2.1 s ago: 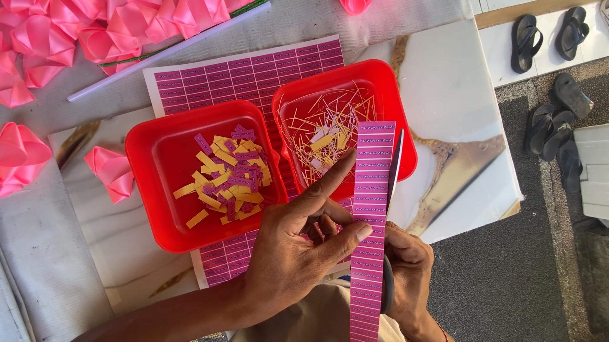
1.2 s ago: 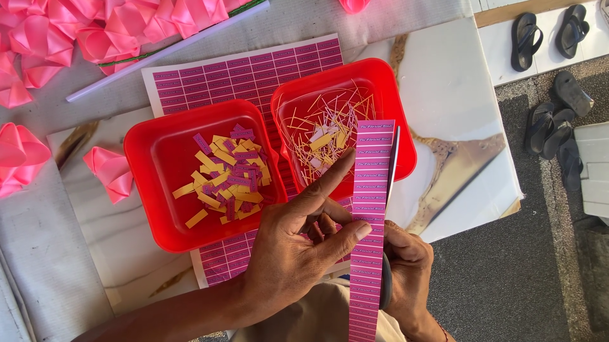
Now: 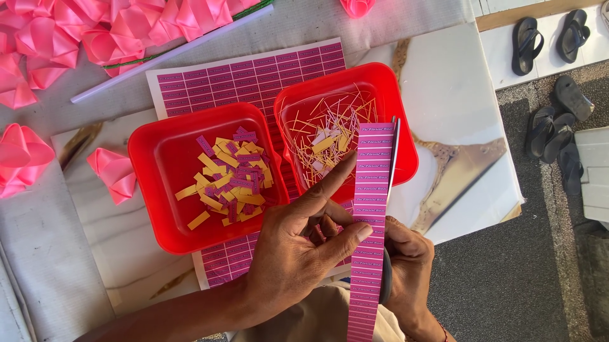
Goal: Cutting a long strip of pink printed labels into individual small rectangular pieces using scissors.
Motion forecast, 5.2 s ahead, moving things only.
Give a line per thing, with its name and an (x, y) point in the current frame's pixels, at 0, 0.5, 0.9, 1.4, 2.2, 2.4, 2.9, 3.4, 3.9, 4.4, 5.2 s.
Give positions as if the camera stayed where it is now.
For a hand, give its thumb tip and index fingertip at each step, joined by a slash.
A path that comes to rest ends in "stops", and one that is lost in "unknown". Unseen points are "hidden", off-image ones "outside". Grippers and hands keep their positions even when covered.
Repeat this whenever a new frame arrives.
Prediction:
long pink label strip: (368, 233) (365, 229) (324, 161) (229, 118) (157, 103) (151, 100) (145, 99) (149, 99) (148, 96) (211, 122) (279, 169)
black-handled scissors: (387, 211) (384, 206) (403, 195) (493, 116) (410, 110) stops
left hand: (370, 231)/(350, 155) (366, 225)/(346, 152) (324, 187)/(284, 110) (195, 83)/outside (50, 19)/(63, 39) (39, 15)/(51, 39) (25, 12)/(30, 26) (28, 1)/outside (37, 5)/outside (200, 91)/(170, 29) (281, 155)/(295, 118)
right hand: (357, 241)/(356, 221) (350, 237)/(349, 217) (377, 214)/(374, 215) (455, 140)/(506, 118) (397, 253)/(365, 219) (395, 244)/(362, 244) (392, 151)/(379, 160) (363, 167)/(353, 170) (362, 157)/(358, 146) (362, 154)/(353, 148) (385, 138)/(390, 137)

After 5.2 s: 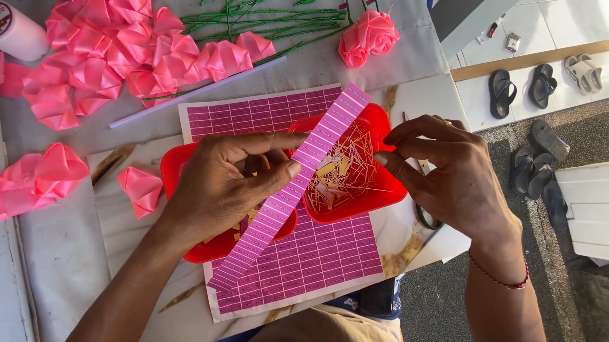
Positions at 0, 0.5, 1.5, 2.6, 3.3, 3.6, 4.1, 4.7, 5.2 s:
long pink label strip: (293, 182) (293, 213) (316, 43) (109, 123) (123, 113) (146, 113) (156, 123) (148, 212) (188, 192)
black-handled scissors: (425, 211) (425, 211) (425, 211) (425, 211) (425, 211) (425, 211) (425, 211) (434, 195) (457, 182)
red hinged two-compartment container: (290, 179) (290, 179) (290, 179) (289, 178) (296, 179) (311, 166) stops
left hand: (295, 171)/(307, 142) (308, 199)/(326, 168) (131, 208)/(153, 195) (215, 105)/(193, 177) (224, 107)/(206, 170) (241, 115)/(225, 172) (235, 121)/(216, 162) (250, 161)/(254, 138) (261, 180)/(273, 175)
right hand: (379, 160)/(383, 160) (375, 157)/(379, 119) (439, 102)/(446, 101) (270, 204)/(296, 163) (290, 194)/(297, 155) (303, 180)/(310, 144) (344, 173)/(356, 143) (429, 204)/(434, 187) (456, 214)/(460, 191)

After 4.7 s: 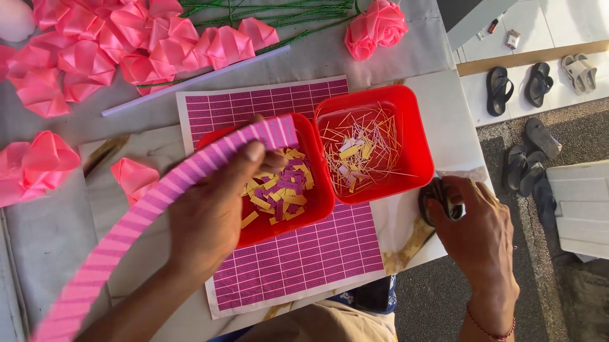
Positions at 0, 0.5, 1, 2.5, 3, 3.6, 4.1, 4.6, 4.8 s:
long pink label strip: (147, 209) (187, 187) (189, 208) (184, 243) (179, 247) stops
black-handled scissors: (440, 193) (462, 180) (445, 231) (304, 249) (299, 245) (295, 241) stops
left hand: (256, 156)/(260, 132) (265, 176)/(276, 169) (268, 191)/(281, 165) (270, 213)/(268, 188) (275, 210)/(270, 189) stops
right hand: (432, 201)/(437, 185) (459, 212)/(463, 189) (433, 287)/(423, 240) (299, 283)/(300, 266) (296, 274)/(297, 262) stops

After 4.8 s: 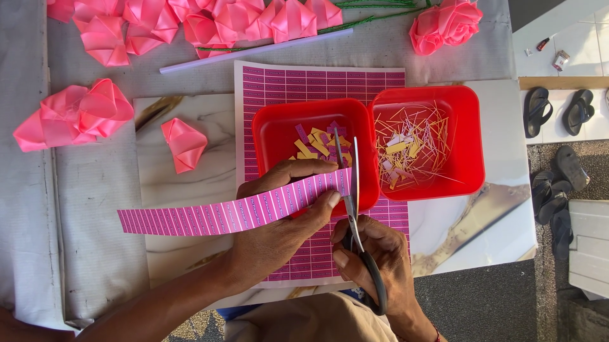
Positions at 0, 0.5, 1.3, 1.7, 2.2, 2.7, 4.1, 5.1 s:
long pink label strip: (238, 214) (237, 214) (238, 216) (237, 216) (237, 215) (237, 215) (238, 214) (262, 206)
black-handled scissors: (353, 223) (353, 225) (353, 225) (353, 226) (352, 224) (352, 223) (351, 220) (391, 222)
left hand: (336, 194)/(333, 169) (334, 194)/(332, 169) (336, 195)/(335, 172) (336, 194)/(334, 171) (336, 193)/(333, 171) (337, 194)/(333, 171) (335, 193)/(332, 171) (367, 188)/(363, 157)
right hand: (332, 254)/(334, 244) (334, 255)/(334, 245) (333, 256)/(335, 248) (334, 255)/(334, 246) (332, 253)/(334, 247) (331, 250)/(334, 248) (331, 248)/(335, 252) (367, 253)/(360, 241)

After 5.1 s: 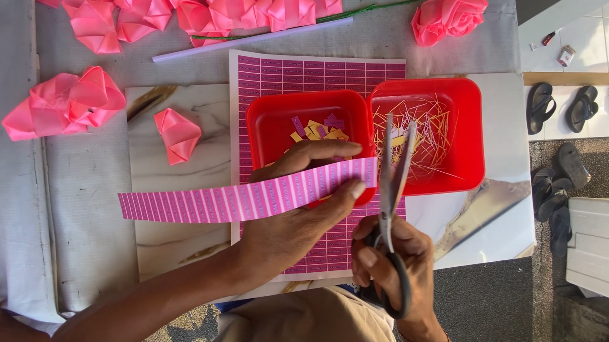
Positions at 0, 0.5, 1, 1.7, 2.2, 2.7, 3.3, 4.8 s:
long pink label strip: (252, 200) (338, 160) (338, 169) (337, 168) (337, 168) (339, 168) stops
black-handled scissors: (386, 218) (444, 208) (442, 207) (442, 203) stops
left hand: (361, 182)/(357, 151) (441, 160)/(440, 134) (446, 170)/(446, 144) stops
right hand: (360, 250)/(354, 237) (417, 233)/(410, 218) (414, 231)/(410, 221) (413, 228)/(411, 222) (413, 227)/(410, 227) (414, 226)/(412, 227) (411, 223)/(410, 227) (411, 222)/(411, 233)

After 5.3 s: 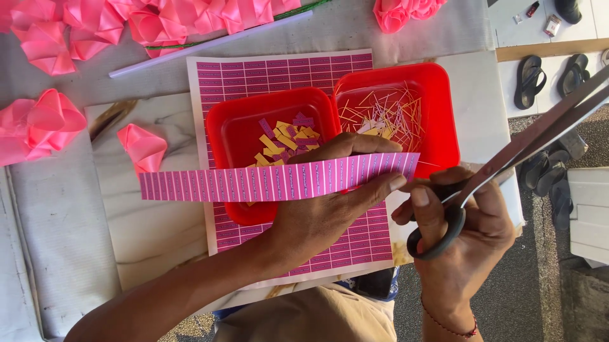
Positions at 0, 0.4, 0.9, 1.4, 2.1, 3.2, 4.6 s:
long pink label strip: (284, 181) (251, 191) (217, 187) (200, 208) (188, 215) (193, 219) (194, 219)
black-handled scissors: (471, 188) (425, 168) (403, 181) (334, 228) (328, 216) (326, 211) (326, 210)
left hand: (395, 183)/(394, 152) (345, 191)/(345, 163) (298, 173)/(301, 147) (294, 182)/(287, 157) (295, 181)/(288, 160) (296, 184)/(287, 164) (295, 184)/(286, 167)
right hand: (414, 189)/(431, 184) (363, 184)/(388, 175) (344, 203)/(360, 188) (311, 268)/(310, 246) (307, 245)/(309, 238) stops

